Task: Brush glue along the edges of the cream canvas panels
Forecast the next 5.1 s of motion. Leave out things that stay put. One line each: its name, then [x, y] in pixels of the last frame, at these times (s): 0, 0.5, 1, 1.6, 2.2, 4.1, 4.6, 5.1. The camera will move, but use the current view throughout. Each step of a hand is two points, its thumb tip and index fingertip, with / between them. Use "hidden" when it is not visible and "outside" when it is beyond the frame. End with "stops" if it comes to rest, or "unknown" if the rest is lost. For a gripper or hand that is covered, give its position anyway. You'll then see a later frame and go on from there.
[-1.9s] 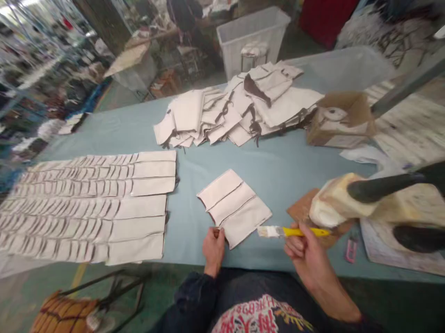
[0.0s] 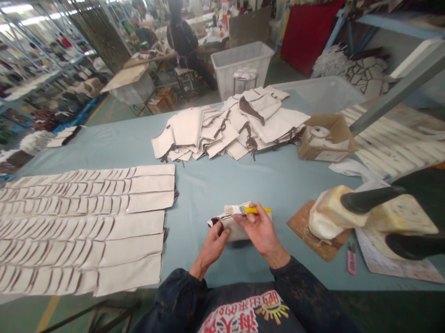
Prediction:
cream canvas panel with brown lining: [234, 225] [242, 226] [253, 226] [253, 230] [257, 234] [257, 246] [249, 259] [250, 295]
yellow-handled glue brush: [249, 210] [344, 253] [372, 242] [354, 234] [369, 246] [376, 279] [299, 277] [285, 286]
left hand: [234, 228]/[234, 226] [225, 226]/[215, 234] [242, 229]/[227, 242] [246, 236]/[232, 248] [251, 242]/[238, 254] [241, 254]/[245, 250] [232, 259]/[237, 256] [228, 278]/[237, 268]
right hand: [260, 202]/[254, 207] [357, 246]/[341, 251] [375, 232]/[358, 242] [360, 229]/[344, 234] [381, 244]/[359, 243] [378, 265]/[385, 280] [298, 269]/[283, 272] [269, 278]/[261, 276]

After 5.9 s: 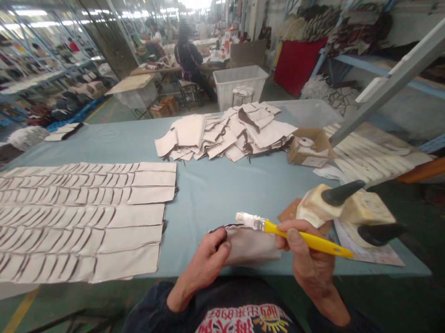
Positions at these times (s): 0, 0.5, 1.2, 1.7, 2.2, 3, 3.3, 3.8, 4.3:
cream canvas panel with brown lining: [247, 245] [238, 234] [241, 232] [242, 233] [241, 234] [244, 238] [241, 239] [243, 243] [248, 249]
yellow-handled glue brush: [292, 235] [286, 250] [289, 255] [299, 233] [289, 251] [295, 243] [276, 234] [303, 230] [275, 242]
left hand: [230, 242]/[231, 252] [234, 254]/[239, 268] [235, 253]/[239, 266] [240, 255]/[247, 266] [238, 257]/[245, 269] [241, 265]/[248, 275] [241, 268]/[249, 277] [229, 249]/[228, 254] [232, 247]/[240, 233]
right hand: [288, 230]/[278, 232] [277, 236]/[272, 251] [277, 240]/[271, 257] [286, 224]/[282, 240] [282, 234]/[279, 253] [287, 225]/[285, 245] [270, 217]/[277, 238] [298, 218]/[291, 231] [264, 235]/[258, 242]

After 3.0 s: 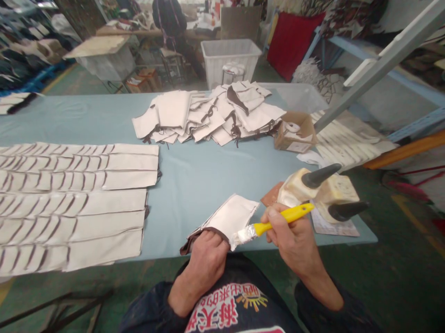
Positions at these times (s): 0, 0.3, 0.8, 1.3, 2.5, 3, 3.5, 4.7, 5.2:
cream canvas panel with brown lining: [226, 220] [223, 222] [225, 225] [229, 231] [224, 220] [224, 224] [219, 221] [220, 222] [226, 228]
yellow-handled glue brush: [273, 223] [256, 216] [281, 210] [254, 223] [259, 222] [247, 197] [243, 191] [240, 203] [241, 202]
left hand: [222, 246]/[228, 254] [222, 248]/[229, 255] [210, 232]/[209, 237] [212, 230]/[221, 216] [210, 222]/[219, 209] [213, 227]/[214, 235] [213, 242]/[214, 252] [213, 220]/[220, 216] [215, 226]/[224, 219]
right hand: [267, 206]/[264, 225] [252, 200]/[257, 219] [278, 199]/[270, 212] [243, 217]/[237, 224] [248, 214]/[241, 222] [241, 195]/[237, 196] [239, 191]/[234, 190] [228, 199]/[225, 208] [231, 196]/[229, 209]

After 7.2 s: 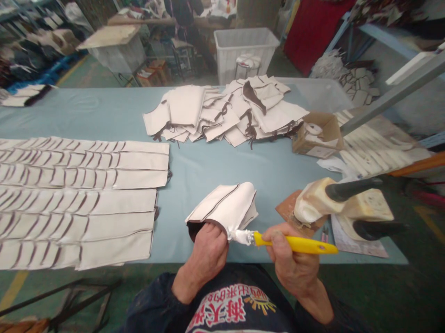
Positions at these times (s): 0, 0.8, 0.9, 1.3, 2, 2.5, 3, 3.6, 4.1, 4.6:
cream canvas panel with brown lining: [224, 209] [225, 211] [224, 212] [221, 218] [223, 219] [235, 230] [234, 228] [223, 214] stops
yellow-handled glue brush: [284, 241] [287, 215] [269, 205] [256, 210] [259, 216] [270, 210] [262, 218] [276, 247] [269, 269] [290, 244]
left hand: [225, 240]/[232, 242] [228, 243]/[238, 242] [229, 237]/[234, 240] [205, 225]/[216, 223] [217, 225]/[220, 219] [221, 226]/[229, 222] [227, 230]/[237, 224] [225, 238]/[228, 249] [224, 240]/[229, 247] [223, 236]/[227, 245]
right hand: [269, 233]/[259, 241] [277, 208]/[268, 211] [263, 202]/[256, 203] [253, 206]/[247, 209] [248, 212]/[244, 222] [253, 204]/[246, 212] [250, 212]/[245, 220] [260, 235]/[255, 246] [257, 249]/[252, 263] [276, 227]/[266, 234]

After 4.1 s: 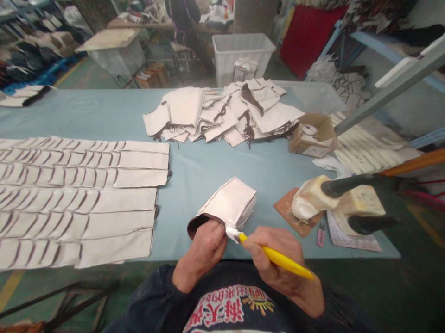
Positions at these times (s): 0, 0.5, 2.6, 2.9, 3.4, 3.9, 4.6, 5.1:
cream canvas panel with brown lining: [225, 208] [224, 206] [239, 229] [240, 234] [245, 236] [237, 222] stops
yellow-handled glue brush: [268, 253] [288, 232] [270, 207] [270, 207] [290, 223] [277, 241] [272, 288] [286, 264]
left hand: [225, 233]/[230, 240] [223, 230]/[228, 238] [225, 229]/[236, 224] [230, 233]/[242, 219] [234, 233]/[240, 227] [229, 231]/[234, 237] [230, 236]/[231, 250] [231, 234]/[238, 243]
right hand: [257, 236]/[253, 249] [275, 216]/[265, 224] [251, 202]/[246, 210] [258, 202]/[251, 210] [271, 215]/[264, 219] [260, 234]/[254, 241] [254, 284]/[261, 286] [271, 253]/[265, 263]

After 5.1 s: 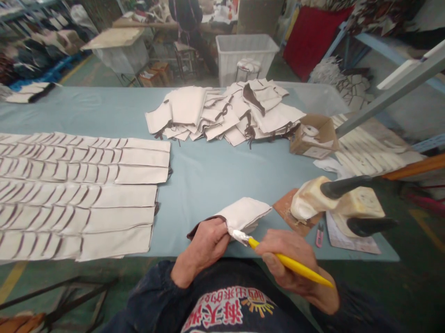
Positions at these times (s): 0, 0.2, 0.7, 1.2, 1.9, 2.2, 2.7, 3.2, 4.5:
cream canvas panel with brown lining: [235, 218] [236, 219] [236, 221] [235, 220] [237, 219] [235, 219] [238, 231] [250, 247] [246, 237]
yellow-handled glue brush: [280, 258] [287, 253] [291, 235] [303, 228] [291, 236] [280, 222] [300, 241] [298, 232] [284, 221]
left hand: [228, 231]/[235, 240] [227, 232]/[236, 241] [229, 235]/[236, 247] [231, 235]/[239, 245] [230, 235]/[236, 246] [229, 236]/[236, 246] [231, 235]/[237, 228] [239, 242]/[243, 233] [237, 232]/[240, 225]
right hand: [265, 248]/[260, 258] [269, 248]/[260, 256] [282, 226]/[273, 240] [290, 215]/[280, 228] [269, 227]/[260, 234] [269, 215]/[259, 227] [291, 230]/[278, 240] [279, 224]/[265, 227] [270, 214]/[259, 218]

